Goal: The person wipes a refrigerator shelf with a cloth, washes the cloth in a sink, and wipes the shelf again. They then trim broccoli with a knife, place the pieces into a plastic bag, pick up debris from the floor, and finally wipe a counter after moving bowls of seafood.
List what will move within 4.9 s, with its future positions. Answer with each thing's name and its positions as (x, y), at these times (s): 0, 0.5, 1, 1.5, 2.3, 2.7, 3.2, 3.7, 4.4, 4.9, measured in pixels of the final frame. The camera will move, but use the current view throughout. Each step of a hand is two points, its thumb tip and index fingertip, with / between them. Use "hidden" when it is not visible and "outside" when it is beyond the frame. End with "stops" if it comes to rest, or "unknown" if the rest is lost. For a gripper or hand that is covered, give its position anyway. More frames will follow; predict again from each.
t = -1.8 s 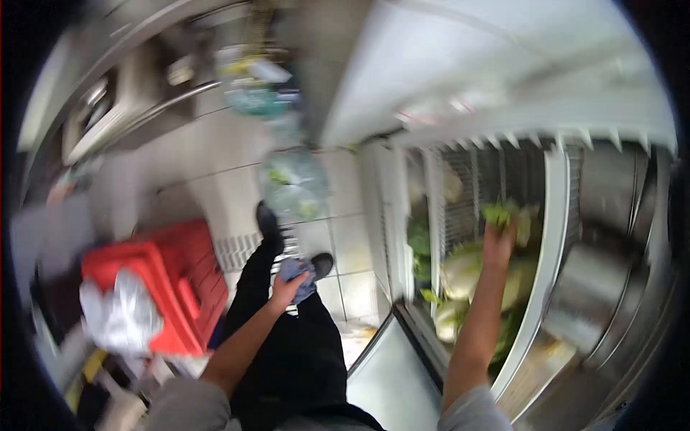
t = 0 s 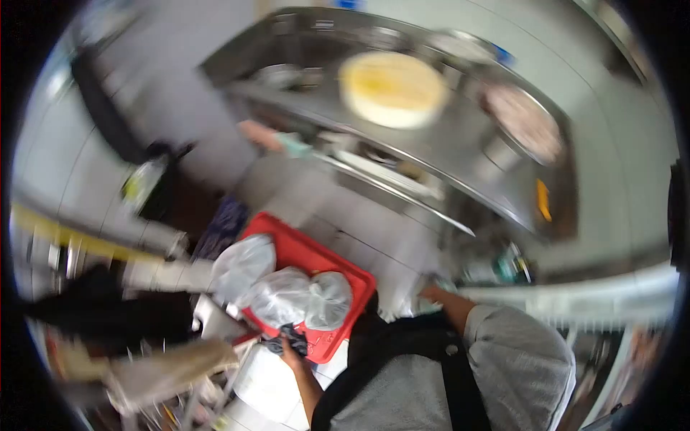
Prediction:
blue-grey cloth: (288, 340) (413, 224) (523, 206) stops
clear plastic bag of broccoli: (438, 302) (438, 302) (438, 302) (438, 302) (444, 313) (441, 318) (452, 314) stops
left hand: (284, 335)/(285, 332) (437, 217)/(439, 218) (485, 320)/(481, 319) (455, 316)/(456, 313) (457, 309)/(460, 309) (457, 318)/(459, 318) (458, 307)/(460, 304) (466, 308)/(471, 305) (470, 298)/(468, 298) (503, 325)/(505, 323)
right hand: (413, 297)/(413, 292) (499, 345)/(497, 346) (445, 411)/(440, 412) (469, 353)/(466, 354) (453, 318)/(465, 313) (455, 320)/(455, 319) (464, 323)/(465, 324) (465, 319)/(465, 319) (448, 339)/(449, 339) (439, 332)/(441, 329)

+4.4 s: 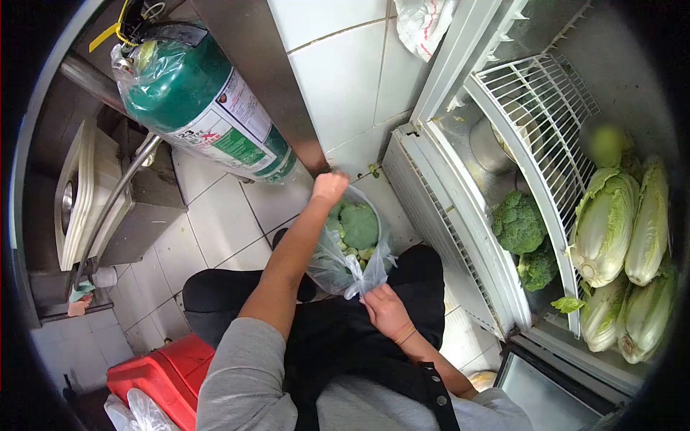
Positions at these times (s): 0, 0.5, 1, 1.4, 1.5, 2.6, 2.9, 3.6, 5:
knife with orange handle: hidden hidden hidden hidden hidden (406, 273) (397, 276) (402, 251) (379, 273)
broccoli head: (359, 225) (359, 225) (359, 225) (359, 225) (359, 225) (361, 215) (358, 215) (344, 247) (341, 239)
left hand: (341, 182)/(340, 184) (301, 208)/(283, 190) unknown
right hand: (365, 303)/(368, 301) (351, 295)/(354, 283) (368, 281)/(373, 265) (366, 281)/(366, 274) (360, 282)/(362, 274) (392, 291)/(392, 289) (388, 301)/(389, 295) (389, 279)/(389, 260) (373, 279)/(381, 286)

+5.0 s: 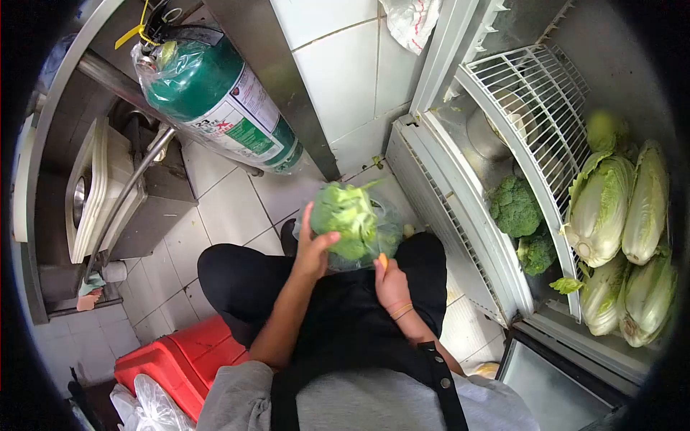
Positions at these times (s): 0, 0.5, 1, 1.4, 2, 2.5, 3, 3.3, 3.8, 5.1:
clear plastic bag of broccoli: (356, 246) (356, 246) (356, 246) (356, 246) (352, 230) (355, 232) (353, 234) (364, 231) (360, 232) (376, 242)
knife with orange handle: (382, 255) (392, 245) (402, 246) (400, 247) (397, 260) (394, 260) (396, 258) (402, 255) (402, 256) (437, 239)
broccoli head: (344, 219) (507, 153) (573, 49) (570, 51) stops
broccoli head: hidden hidden hidden hidden hidden (341, 208) (339, 219) (350, 215) (344, 206) (362, 212)
left hand: (340, 236)/(325, 199) (519, 209)/(508, 108) (563, 78)/(585, 63) (573, 144)/(577, 133) (345, 220)/(344, 216) (333, 223)/(322, 218) (334, 245)/(321, 240) (345, 249)/(336, 219) (354, 206)/(324, 195) (351, 220)/(345, 204)
right hand: (376, 261)/(384, 269) (386, 252)/(386, 260) (394, 257)/(395, 258) (394, 259)/(394, 266) (394, 272)/(401, 277) (392, 272)/(397, 277) (393, 273)/(397, 276) (398, 272)/(401, 271) (398, 273)/(401, 271) (435, 258)/(434, 250)

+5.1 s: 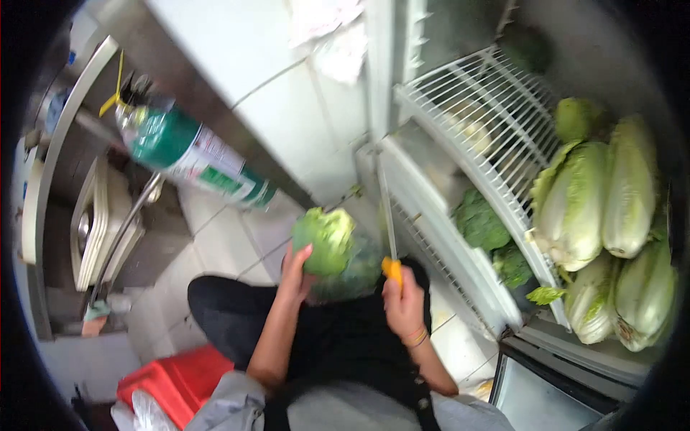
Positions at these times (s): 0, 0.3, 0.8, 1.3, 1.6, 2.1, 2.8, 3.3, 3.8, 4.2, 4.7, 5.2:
clear plastic bag of broccoli: (347, 272) (347, 272) (347, 272) (347, 272) (333, 264) (334, 264) (333, 261) (331, 259) (326, 258) (322, 259) (314, 271) (314, 271)
knife with orange handle: (392, 261) (402, 273) (366, 286) (374, 282) (374, 276) (372, 277) (370, 280) (370, 281) (370, 283) (373, 283) (369, 280) (349, 279)
broccoli head: (325, 240) (404, 167) (567, 67) (562, 73) stops
broccoli head: hidden hidden hidden hidden hidden (323, 244) (325, 232) (328, 233) (316, 235) (316, 235) (331, 238) (298, 254)
left hand: (309, 248)/(308, 234) (425, 227)/(385, 114) (559, 91)/(585, 88) (532, 143)/(547, 143) (318, 228)/(322, 226) (320, 266)/(313, 262) (332, 236)/(304, 226) (324, 234)/(310, 225) (346, 240)/(345, 229) (357, 244)/(351, 227) (350, 253)/(322, 235) (290, 266)/(286, 248)
right hand: (390, 280)/(391, 272) (399, 286)/(403, 288) (365, 298)/(367, 296) (372, 294)/(370, 296) (373, 286)/(368, 291) (372, 288)/(368, 294) (370, 293)/(367, 295) unknown

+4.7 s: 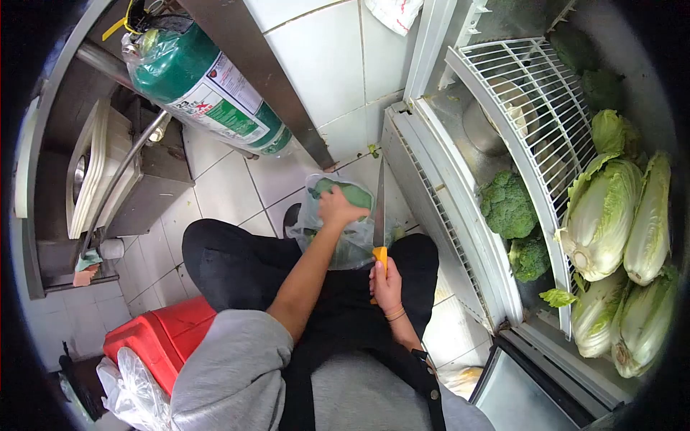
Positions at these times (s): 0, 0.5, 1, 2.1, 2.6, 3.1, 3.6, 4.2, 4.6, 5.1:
knife with orange handle: (381, 248) (364, 245) (365, 236) (354, 237) (376, 220) (362, 249) (370, 250) (371, 247) (378, 253) (381, 260)
broccoli head: (343, 196) (309, 210) (316, 206) (317, 207) (321, 206) (318, 202) (601, 95) (591, 28) (589, 38) (589, 38)
left hand: (363, 215)/(334, 192) (301, 223)/(298, 202) (302, 215)/(306, 197) (320, 216)/(297, 199) (324, 218)/(296, 198) (321, 213)/(303, 192) (607, 132)/(602, 43) (585, 39)/(595, 31) (527, 216)/(522, 204) (335, 204)/(323, 195)
right hand: (377, 263)/(373, 263) (366, 265)/(367, 254) (361, 253)/(369, 246) (352, 250)/(360, 249) (370, 242)/(374, 239) (361, 258)/(361, 269) (368, 257)/(361, 266) (374, 251)/(364, 262) (377, 263)/(369, 269) (383, 269)/(373, 274)

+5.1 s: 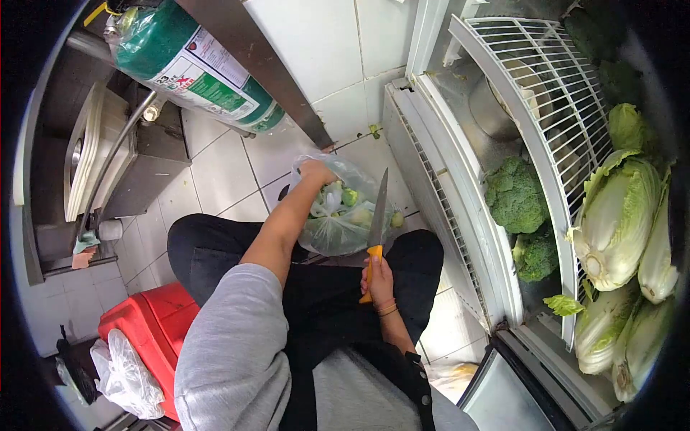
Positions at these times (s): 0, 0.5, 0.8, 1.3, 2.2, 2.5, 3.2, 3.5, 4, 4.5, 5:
knife with orange handle: (375, 247) (364, 254) (358, 255) (376, 242) (369, 247) (366, 237) (361, 227) (376, 237) (349, 240) (363, 234) (361, 228)
broccoli head: (330, 187) (333, 189) (337, 180) (340, 185) (325, 219) (318, 208) (321, 195) (316, 196) (311, 186) (629, 111) hidden
left hand: (331, 185)/(319, 175) (339, 172)/(313, 162) (341, 182)/(321, 165) (331, 192)/(327, 157) (330, 216)/(309, 202) (311, 205)/(292, 187) (317, 197)/(305, 174) (311, 201)/(307, 166) (306, 191)/(297, 164) (614, 153)/(628, 51) unknown
right hand: (377, 256)/(366, 261) (363, 266)/(357, 274) (358, 266)/(353, 275) (375, 251)/(373, 264) (367, 266)/(369, 275) (365, 259)/(363, 256) (357, 242)/(370, 240) (379, 248)/(373, 258) (350, 250)/(354, 248) (362, 242)/(358, 250) (357, 234)/(357, 222)

